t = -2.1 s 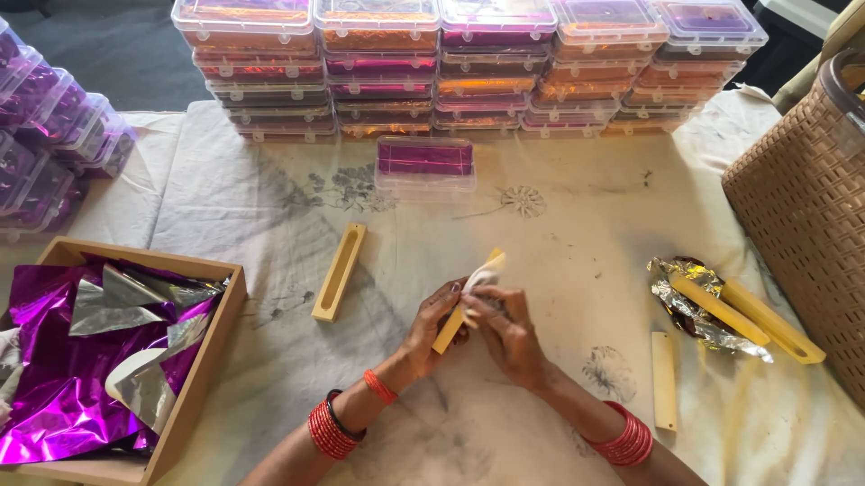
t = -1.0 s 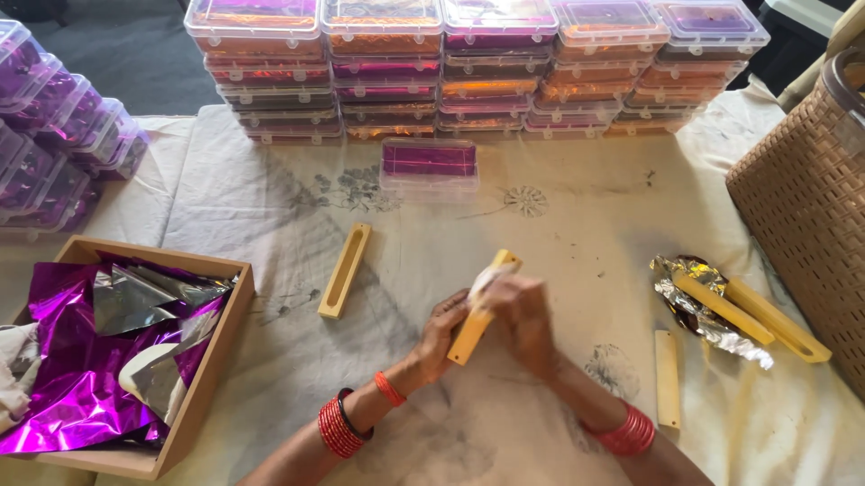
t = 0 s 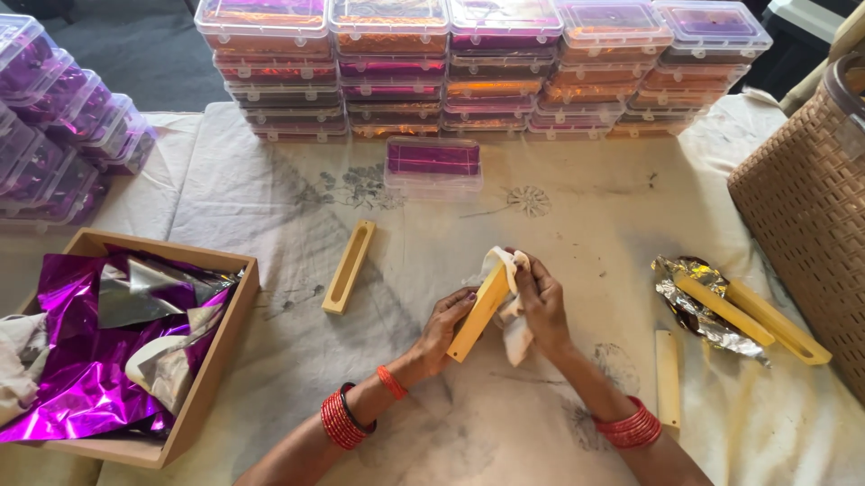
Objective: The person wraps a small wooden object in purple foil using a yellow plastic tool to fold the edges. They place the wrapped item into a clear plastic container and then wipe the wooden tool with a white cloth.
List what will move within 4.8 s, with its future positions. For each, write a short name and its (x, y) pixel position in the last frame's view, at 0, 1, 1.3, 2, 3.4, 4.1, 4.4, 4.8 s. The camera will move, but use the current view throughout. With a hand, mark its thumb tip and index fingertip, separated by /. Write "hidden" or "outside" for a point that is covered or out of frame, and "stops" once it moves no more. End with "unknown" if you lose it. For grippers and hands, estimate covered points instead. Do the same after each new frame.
yellow slotted wooden block: (482, 308) (443, 276) (468, 295) (468, 298) (422, 266) (481, 313) (469, 300) (478, 316)
white wiping cloth: (511, 290) (430, 300) (470, 262) (476, 261) (450, 310) (503, 283) (469, 307) (512, 278)
left hand: (473, 297)/(490, 295) (454, 282)/(468, 264) (450, 279)/(470, 267) (424, 266)/(474, 267) (415, 256)/(421, 238) (474, 299)/(488, 280) (466, 291)/(482, 271) (473, 294)/(493, 280)
right hand: (520, 268)/(506, 257) (457, 335)/(434, 312) (481, 298)/(463, 282) (493, 301)/(474, 274) (465, 346)/(450, 319) (490, 314)/(478, 300) (473, 340)/(463, 329) (497, 304)/(496, 294)

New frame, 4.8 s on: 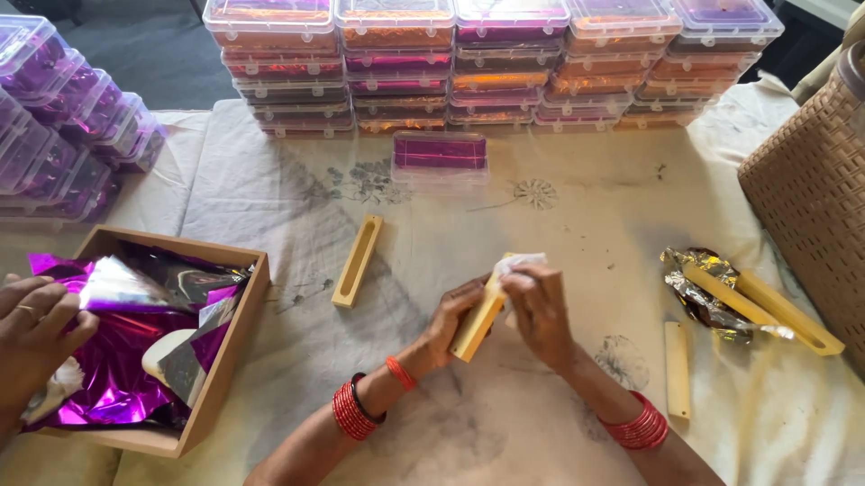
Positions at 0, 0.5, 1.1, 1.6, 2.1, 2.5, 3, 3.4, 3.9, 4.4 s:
yellow slotted wooden block: (485, 308) (487, 311) (480, 312) (480, 303) (481, 308) (468, 296) (480, 309) (468, 297) (468, 296) (472, 303)
white wiping cloth: (519, 269) (512, 272) (505, 275) (495, 283) (505, 271) (476, 299) (512, 268) (467, 312) (464, 319) (487, 283)
left hand: (479, 285)/(500, 271) (462, 281)/(495, 270) (444, 276)/(490, 273) (465, 280)/(488, 284) (477, 291)/(492, 289) (457, 271)/(476, 264) (480, 288)/(498, 276) (467, 281)/(483, 264) (468, 280)/(484, 263) (473, 284)/(488, 269)
right hand: (504, 296)/(503, 285) (501, 289)/(505, 279) (491, 296)/(493, 288) (487, 306)/(491, 297) (504, 287)/(508, 277) (475, 330)/(467, 318) (508, 298)/(501, 284) (479, 343)/(471, 336) (471, 337)/(472, 333) (485, 313)/(488, 307)

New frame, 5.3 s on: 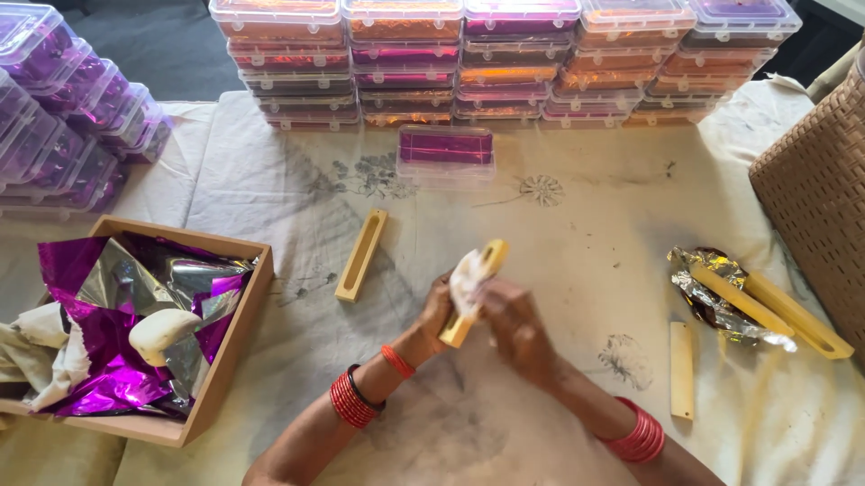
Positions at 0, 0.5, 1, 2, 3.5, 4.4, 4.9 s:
yellow slotted wooden block: (474, 293) (475, 292) (474, 303) (442, 269) (477, 294) (484, 315) (479, 300)
white wiping cloth: (468, 279) (476, 273) (494, 260) (519, 280) (454, 336) (522, 280) (495, 284)
left hand: (475, 278)/(490, 264) (473, 277)/(488, 261) (476, 280)/(491, 264) (432, 244)/(461, 245) (470, 278)/(489, 274) (489, 290)/(508, 287) (474, 277)/(492, 268)
right hand: (493, 310)/(480, 293) (496, 307)/(486, 288) (504, 297)/(491, 280) (530, 318)/(511, 277) (454, 368)/(454, 362) (531, 266)/(526, 264) (499, 308)/(491, 300)

